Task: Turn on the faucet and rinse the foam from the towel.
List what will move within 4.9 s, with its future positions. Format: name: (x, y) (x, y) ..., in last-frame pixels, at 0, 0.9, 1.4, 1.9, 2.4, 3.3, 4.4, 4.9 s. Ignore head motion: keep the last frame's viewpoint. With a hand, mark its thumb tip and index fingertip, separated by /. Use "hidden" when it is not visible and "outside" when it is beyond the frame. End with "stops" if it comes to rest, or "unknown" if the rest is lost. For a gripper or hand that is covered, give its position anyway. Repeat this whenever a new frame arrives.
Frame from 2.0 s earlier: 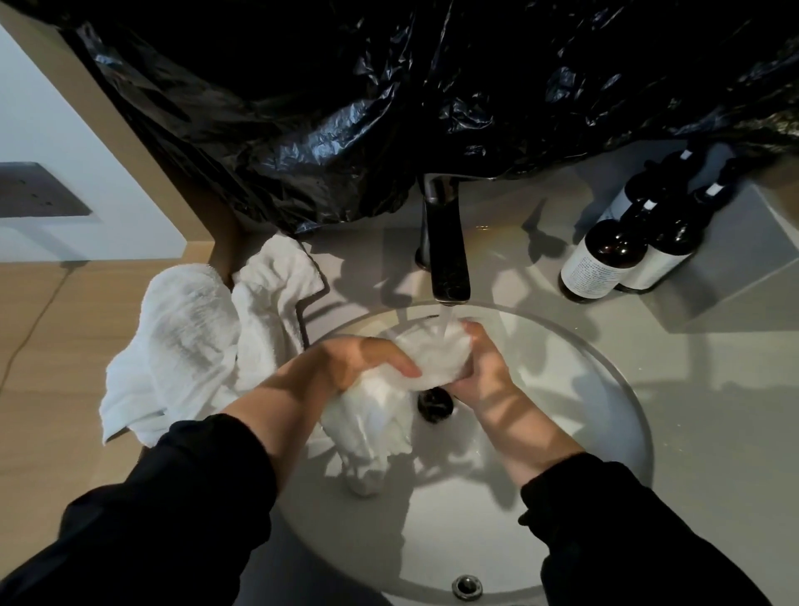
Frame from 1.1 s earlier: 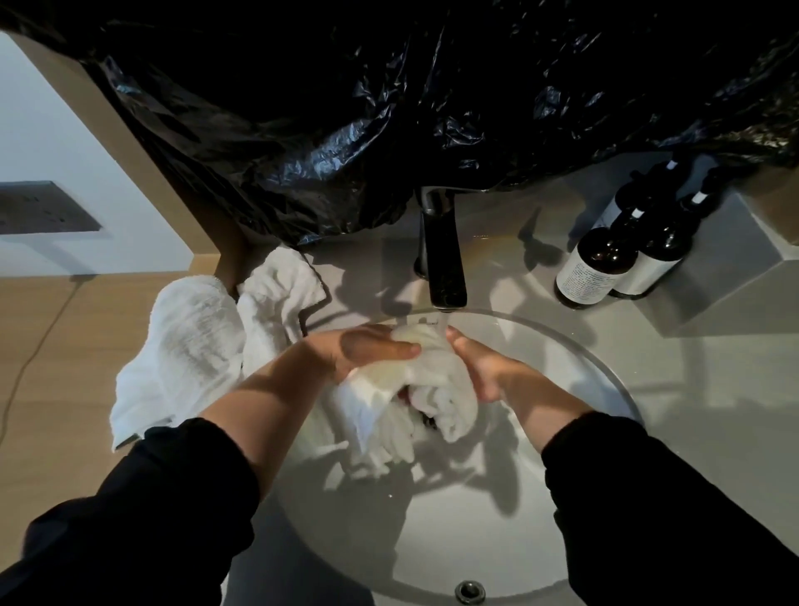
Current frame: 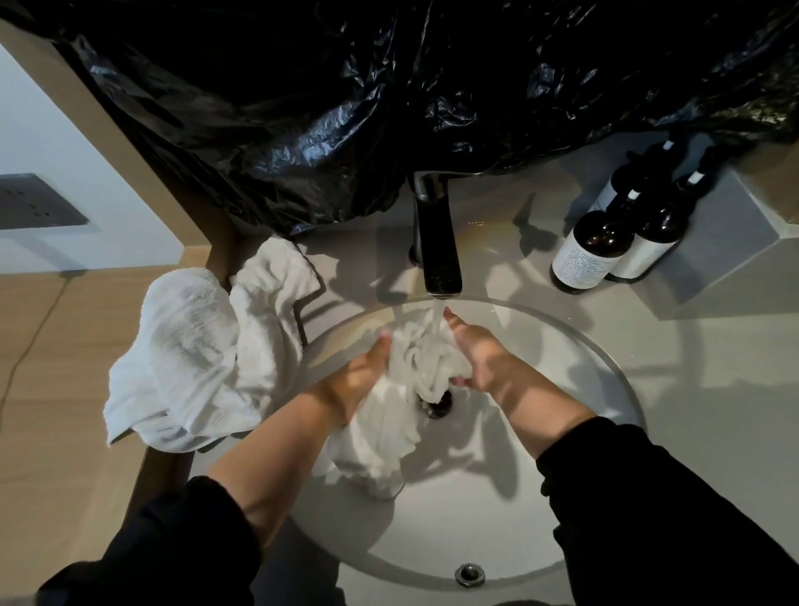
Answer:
wet white hand towel: (399, 390) (404, 405) (407, 388) (404, 381) (453, 397) (455, 378) (458, 366) (477, 363)
left hand: (401, 324)/(418, 343) (416, 366)/(431, 383) (410, 340)/(425, 344) (425, 320)/(427, 337) (439, 326)/(430, 354) (408, 328)/(447, 352) (404, 335)/(413, 338) (400, 336)/(447, 351)
right hand: (438, 303)/(434, 339) (430, 319)/(427, 334) (472, 307)/(477, 351) (438, 405)/(423, 347) (465, 332)/(434, 375) (454, 379)/(435, 371) (452, 319)/(445, 330) (491, 322)/(475, 338)

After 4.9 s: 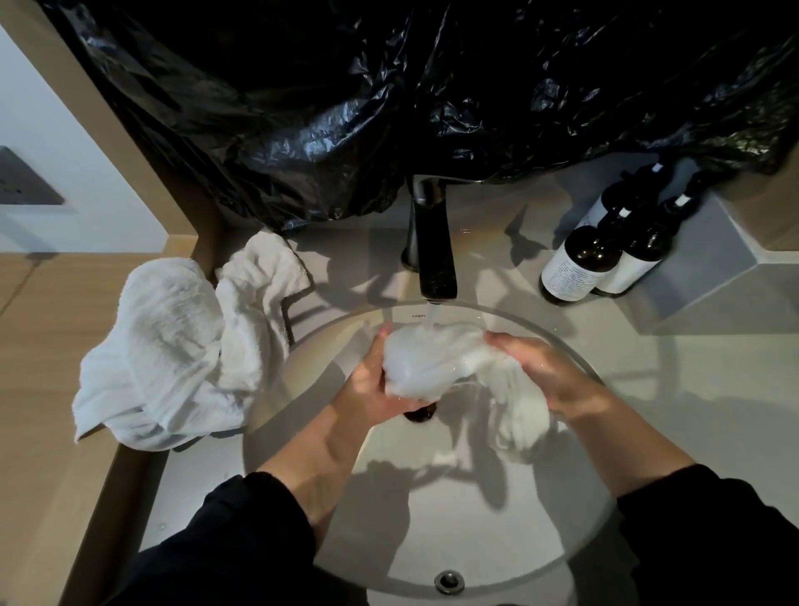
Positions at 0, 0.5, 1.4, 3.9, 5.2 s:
wet white hand towel: (464, 369) (490, 382) (475, 388) (407, 403) (418, 384)
left hand: (389, 338)/(435, 355) (409, 347)/(432, 357) (452, 326)/(469, 345) (378, 380)/(378, 353) (362, 422)/(371, 380)
right hand: (482, 329)/(464, 344) (493, 345)/(483, 344) (477, 365)/(471, 370) (428, 374)/(446, 356) (465, 348)/(468, 351)

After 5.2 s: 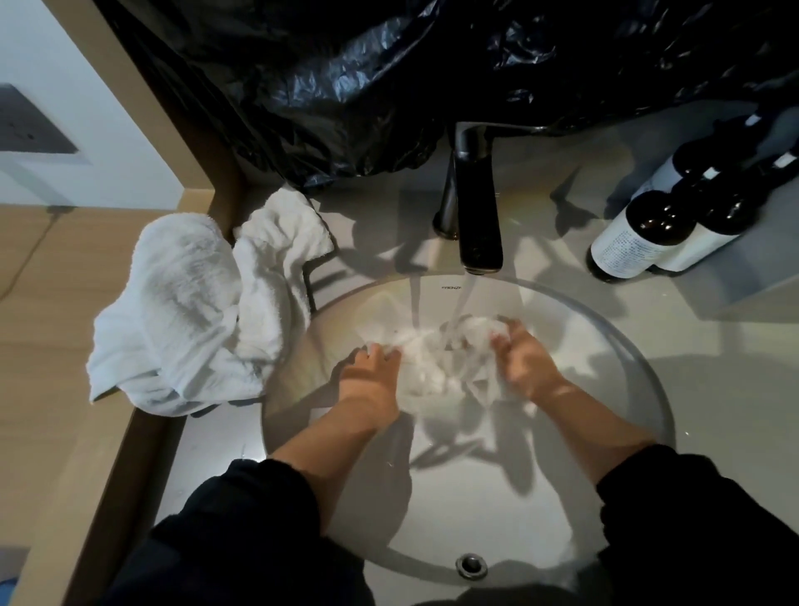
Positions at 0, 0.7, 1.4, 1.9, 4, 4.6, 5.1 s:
wet white hand towel: (443, 360) (439, 399) (463, 352) (446, 366) (446, 354) (422, 353) (406, 383)
left hand: (382, 396)/(393, 353) (411, 441)/(415, 365) (479, 437)/(481, 370) (445, 373)/(448, 367) (447, 279)/(459, 293) (446, 366)/(408, 382) (438, 373)/(437, 392)
right hand: (496, 325)/(498, 328) (498, 432)/(486, 370) (473, 333)/(468, 321) (551, 325)/(504, 320) (504, 263)/(483, 288) (488, 260)/(467, 268) (473, 303)/(410, 328)

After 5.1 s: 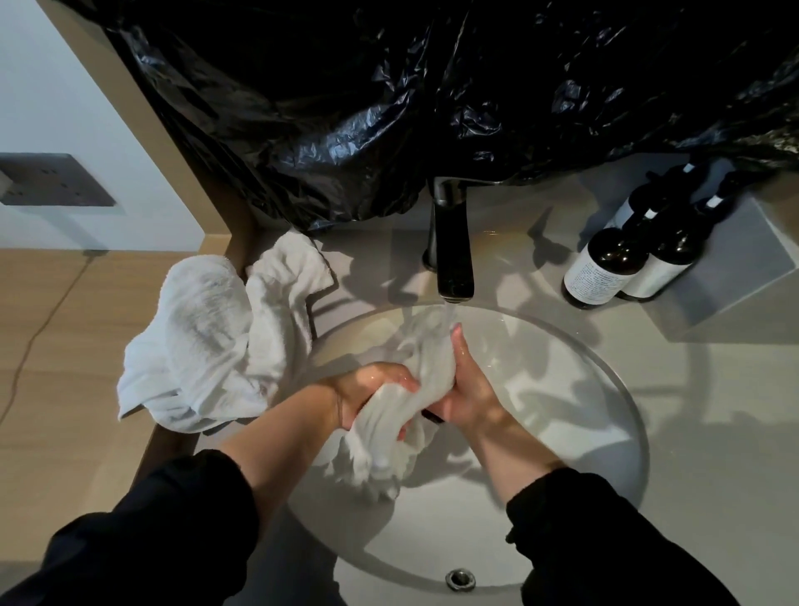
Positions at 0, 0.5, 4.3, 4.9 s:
wet white hand towel: (397, 402) (398, 409) (435, 373) (432, 388)
left hand: (423, 391)/(424, 410) (444, 370)/(439, 376) unknown
right hand: (458, 329)/(402, 353) (437, 324)/(429, 344) (457, 309)/(451, 332) (491, 317)/(459, 337)

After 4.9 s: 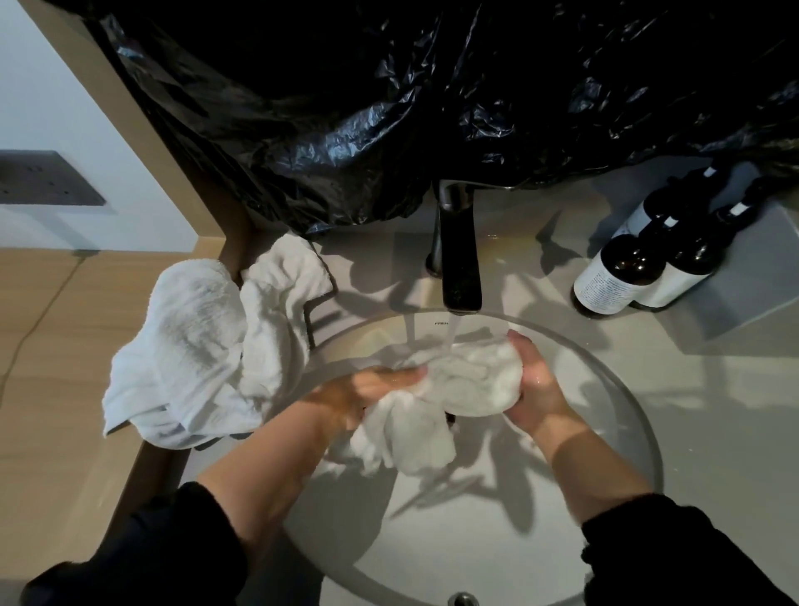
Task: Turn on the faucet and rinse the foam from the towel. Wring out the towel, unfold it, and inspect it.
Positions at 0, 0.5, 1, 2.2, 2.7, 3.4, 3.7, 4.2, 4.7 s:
wet white hand towel: (434, 400) (416, 404) (426, 403) (447, 466) (418, 454) (464, 428) (465, 451) (432, 445) (453, 403)
left hand: (428, 370)/(433, 384) (412, 324)/(431, 352) (439, 354)/(445, 355) (452, 483)/(482, 449) (407, 504)/(397, 485) (444, 477)/(458, 445) (423, 416)/(440, 408) (440, 473)/(455, 448) (435, 431)/(435, 413)
right hand: (497, 327)/(463, 345) (439, 323)/(436, 341) (497, 306)/(500, 301) (478, 417)/(439, 467) (488, 498)/(465, 449) (537, 366)/(479, 416) (500, 473)/(455, 464) (506, 401)/(487, 367) (485, 420)/(499, 356)

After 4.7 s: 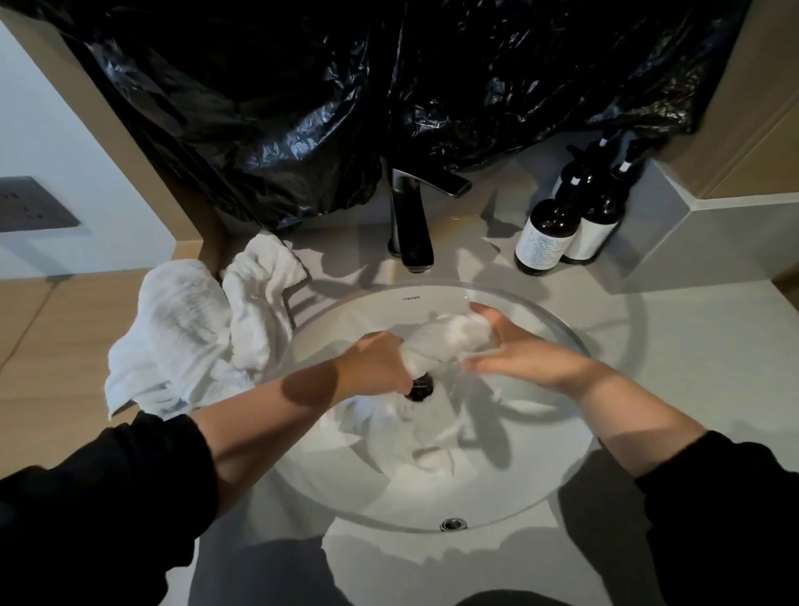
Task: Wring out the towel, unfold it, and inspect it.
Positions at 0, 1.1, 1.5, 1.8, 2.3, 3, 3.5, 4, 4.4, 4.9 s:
wet white hand towel: (424, 356) (421, 395) (416, 397) (412, 400) (395, 389) (419, 373) (455, 361) (455, 368) (430, 375) (445, 340)
left hand: (412, 382)/(410, 369) (431, 409)/(446, 394) (426, 411)/(442, 394) (417, 416)/(431, 396) (395, 363)/(394, 341) (414, 350)/(408, 333) (419, 381)/(386, 331) (413, 358)/(441, 329) (396, 402)/(405, 395) (410, 342)/(417, 322)
right hand: (451, 362)/(459, 312) (456, 302)/(464, 307) (454, 308)/(470, 308) (445, 309)/(469, 313) (422, 350)/(392, 383) (443, 418)/(448, 398) (472, 387)/(477, 368) (466, 410)/(468, 393) (447, 399)/(448, 377) (487, 345)/(441, 381)

